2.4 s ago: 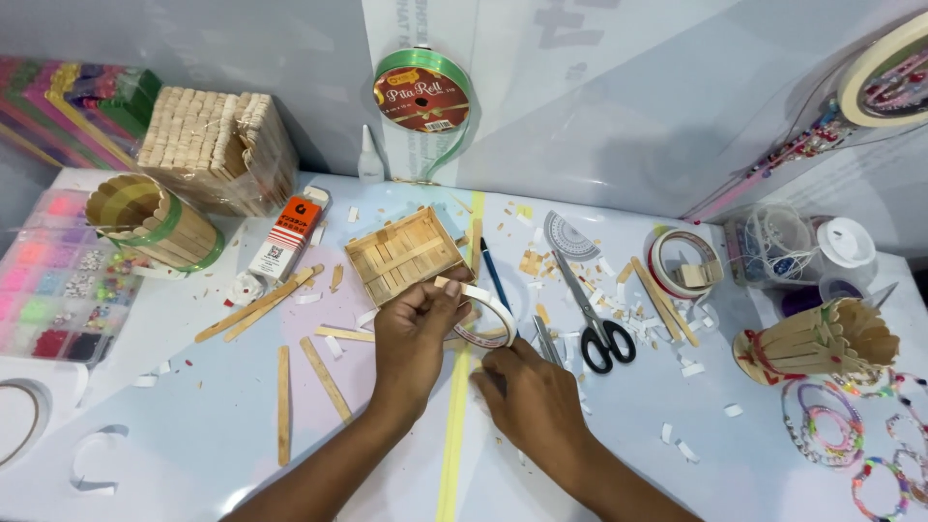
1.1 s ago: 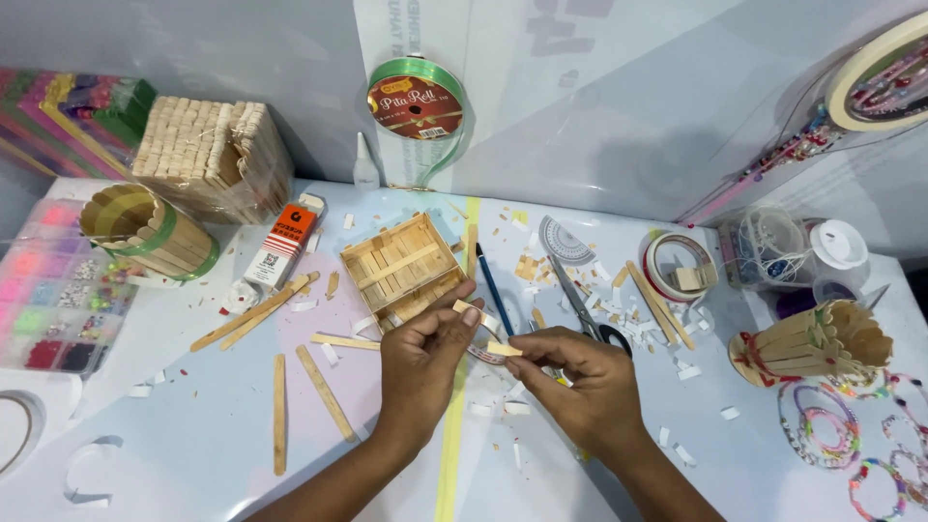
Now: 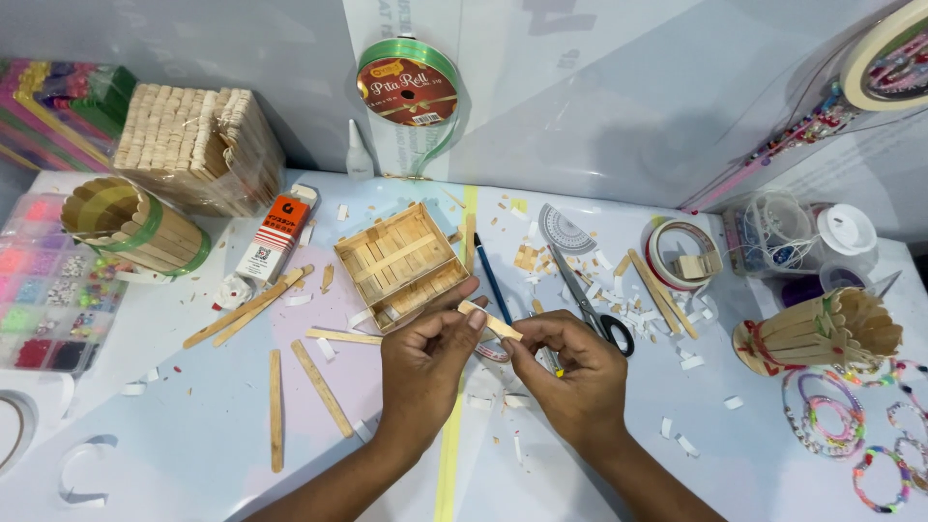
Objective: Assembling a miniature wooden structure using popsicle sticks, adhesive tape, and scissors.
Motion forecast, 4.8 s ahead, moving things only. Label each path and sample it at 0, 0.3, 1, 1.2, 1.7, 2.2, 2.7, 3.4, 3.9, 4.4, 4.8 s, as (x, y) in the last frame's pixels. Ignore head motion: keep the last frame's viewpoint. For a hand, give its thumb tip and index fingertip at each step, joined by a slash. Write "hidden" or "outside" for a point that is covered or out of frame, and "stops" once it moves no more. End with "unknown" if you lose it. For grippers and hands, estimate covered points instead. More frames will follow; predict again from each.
white double-sided tape roll: (490, 344) (492, 345) (510, 345) (524, 346) (533, 349) (532, 348) (532, 348) (527, 348) (529, 342) (535, 336) (524, 342)
short popsicle stick piece: (490, 320) (490, 321) (490, 324) (487, 322) (486, 320) (484, 320) (485, 320) (476, 325) (473, 322) (487, 343) (482, 347)
left hand: (481, 317)/(492, 323) (487, 322)/(494, 334) (492, 324)/(499, 336) (489, 323)/(497, 329) (487, 319)/(498, 329) (485, 320)/(496, 330) (490, 325)/(495, 341) (500, 334)/(493, 356) (494, 325)/(502, 336) (469, 316)/(463, 272) (510, 348)/(512, 343)
right hand: (507, 345)/(516, 331) (507, 345)/(516, 331) (492, 345)/(497, 311) (501, 341)/(504, 316) (509, 340)/(514, 320) (504, 342)/(514, 322) (502, 342)/(512, 323) (505, 341)/(508, 325) (509, 339)/(514, 315) (522, 334)/(519, 312) (517, 339)/(511, 318)

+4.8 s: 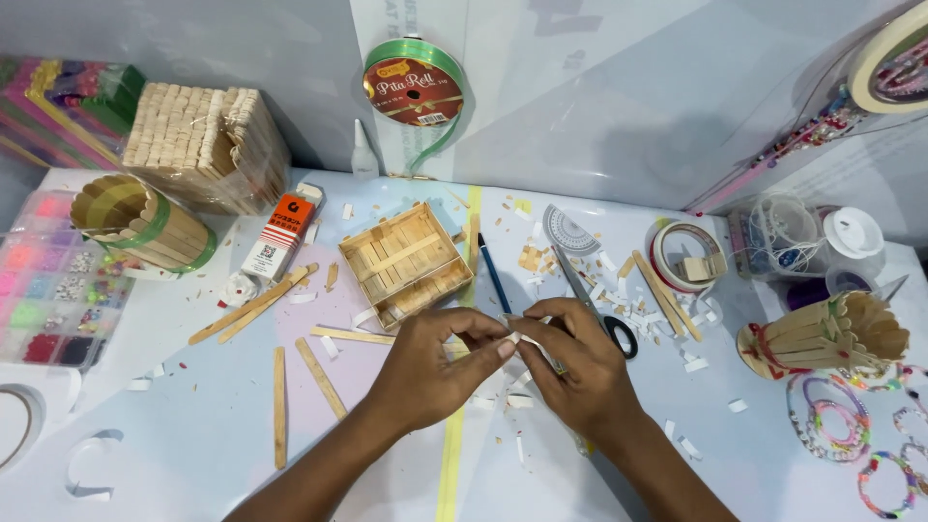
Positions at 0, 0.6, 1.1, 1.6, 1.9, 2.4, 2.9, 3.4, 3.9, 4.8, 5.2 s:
white double-sided tape roll: (528, 342) (531, 343) (539, 327) (528, 312) (527, 311) (525, 311) (523, 313) (530, 315) (531, 315) (531, 315) (524, 308)
black-handled scissors: (587, 303) (587, 303) (587, 303) (587, 303) (597, 316) (599, 324) (574, 406) (552, 379) (547, 375) stops
left hand: (513, 348)/(515, 343) (505, 343)/(506, 351) (500, 338)/(499, 338) (493, 332)/(502, 329) (493, 332)/(501, 327) (498, 330)/(501, 335) (499, 330)/(502, 335) (506, 341)/(506, 345) stops
right hand: (521, 340)/(515, 318) (521, 348)/(516, 318) (547, 327)/(524, 311) (605, 327)/(599, 303) (598, 349)/(606, 317) (611, 360)/(603, 320) (608, 452)/(579, 426) (565, 417)/(549, 393) (559, 409)/(541, 386) stops

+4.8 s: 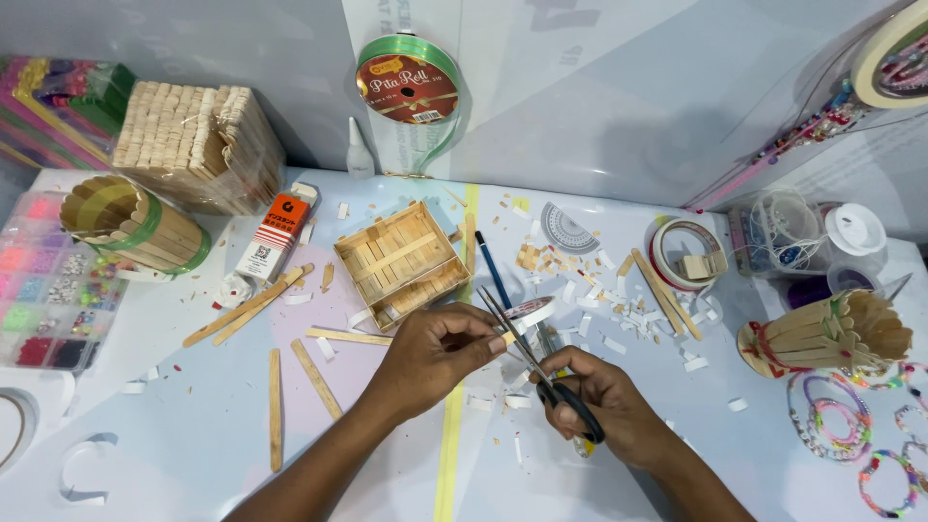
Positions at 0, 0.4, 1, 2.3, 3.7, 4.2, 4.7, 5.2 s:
white double-sided tape roll: (529, 312) (522, 306) (527, 308) (530, 312) (573, 238) stops
short popsicle stick piece: (487, 345) (487, 345) (488, 344) (494, 359) (490, 326) (489, 340) (495, 341) (496, 348)
black-handled scissors: (542, 374) (541, 372) (570, 362) (597, 311) stops
left hand: (505, 343)/(502, 347) (505, 343)/(502, 347) (504, 344)/(503, 344) (514, 362)/(513, 361) (498, 326)/(500, 326) (506, 336)/(499, 342) (506, 339)/(501, 354) (512, 347)/(489, 366)
right hand: (556, 408)/(538, 383) (554, 408)/(537, 383) (600, 401)/(560, 375) (552, 345)/(538, 300) (507, 321)/(501, 314) (511, 330)/(513, 341) (523, 329)/(521, 344) (518, 336)/(518, 342)

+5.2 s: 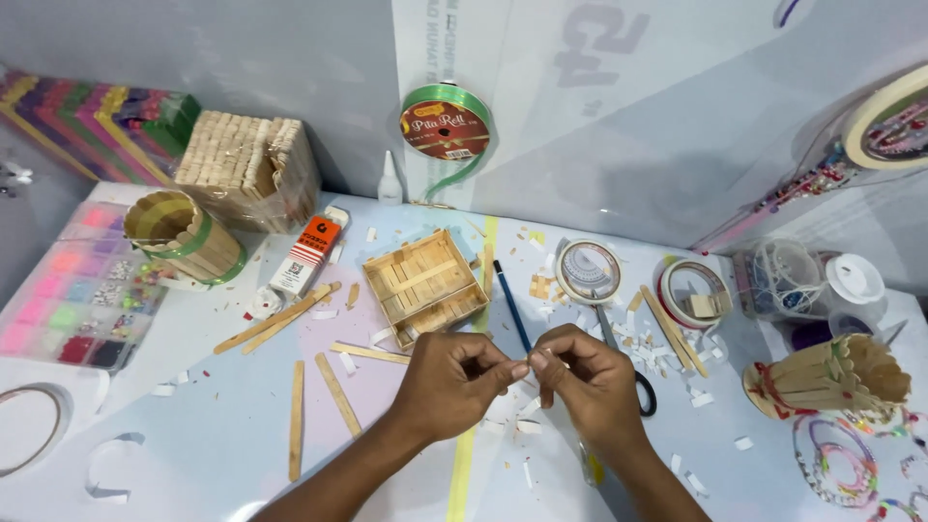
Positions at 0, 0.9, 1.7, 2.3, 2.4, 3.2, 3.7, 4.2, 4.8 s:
left hand: (530, 368)/(507, 385) (533, 373)/(527, 390) (533, 368)/(529, 376) stops

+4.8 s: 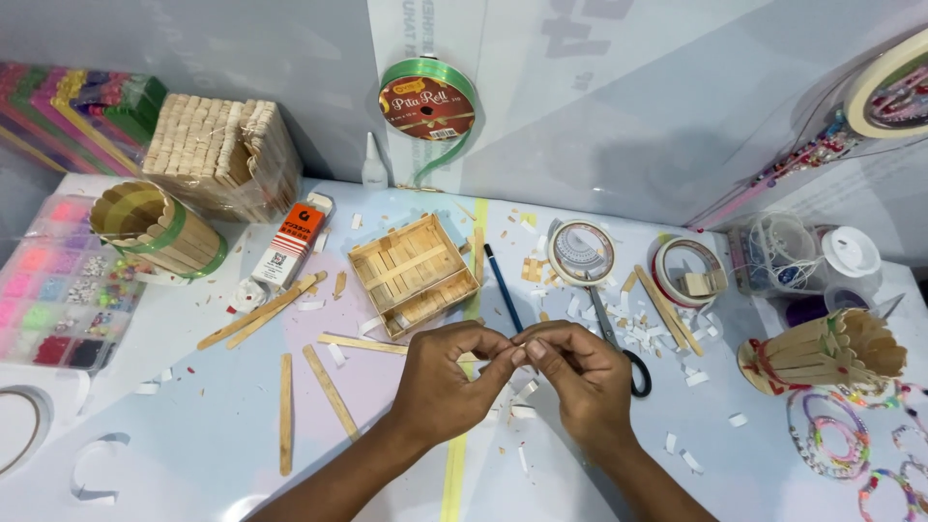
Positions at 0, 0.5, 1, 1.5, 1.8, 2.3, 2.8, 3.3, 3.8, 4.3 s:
short popsicle stick piece: (512, 351) (515, 348) (529, 339) (537, 336) (540, 332) (545, 331) (539, 336) (544, 331) (531, 331) (497, 310)
left hand: (522, 352)/(516, 360) (519, 351)/(518, 358) (521, 350)/(522, 353) (524, 350)/(516, 362) (524, 350)/(516, 363) (523, 350)/(514, 363) (523, 352)/(515, 366) (528, 356)/(526, 351) (518, 345)/(514, 358) (485, 319)/(488, 319)
right hand: (533, 348)/(524, 349) (535, 341)/(522, 342) (529, 344)/(523, 335) (528, 342)/(517, 355) (533, 338)/(526, 352) (538, 339)/(528, 352) (531, 341)/(523, 357) (539, 337)/(529, 349) (552, 328)/(539, 326) (588, 332)/(582, 322)

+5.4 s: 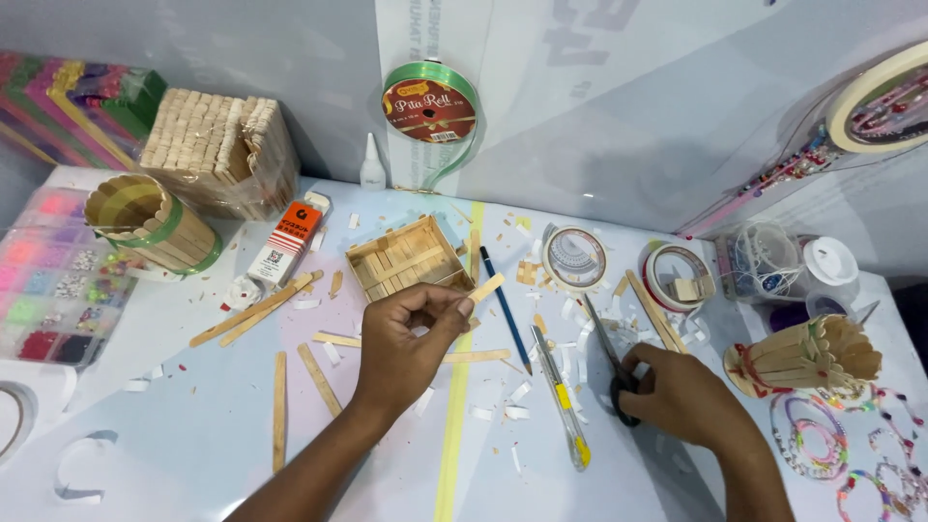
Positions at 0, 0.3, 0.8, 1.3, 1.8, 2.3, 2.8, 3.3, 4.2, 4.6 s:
short popsicle stick piece: (478, 294) (482, 294) (501, 312) (497, 308) (504, 315) (516, 325) (504, 324) (492, 329) (455, 294) hidden
black-handled scissors: (615, 362) (636, 373) (614, 323) (562, 337) (540, 370) (536, 362) (532, 359) (532, 360) (527, 365) (522, 385)
left hand: (467, 305)/(472, 308) (470, 303)/(475, 303) (489, 317)/(491, 318) (485, 316)/(487, 317) (491, 323)/(493, 322) (503, 334)/(505, 331) (500, 330)/(502, 328) (498, 331)/(501, 328) (439, 287)/(446, 284) (492, 346)/(489, 348)
right hand: (626, 402)/(625, 382) (664, 414)/(631, 370) (560, 353)/(586, 303) (527, 380)/(536, 329) (527, 412)/(509, 385) (521, 399)/(505, 374) (517, 400)/(503, 372) (515, 403)/(503, 371) (512, 417)/(516, 367) (525, 423)/(522, 367)

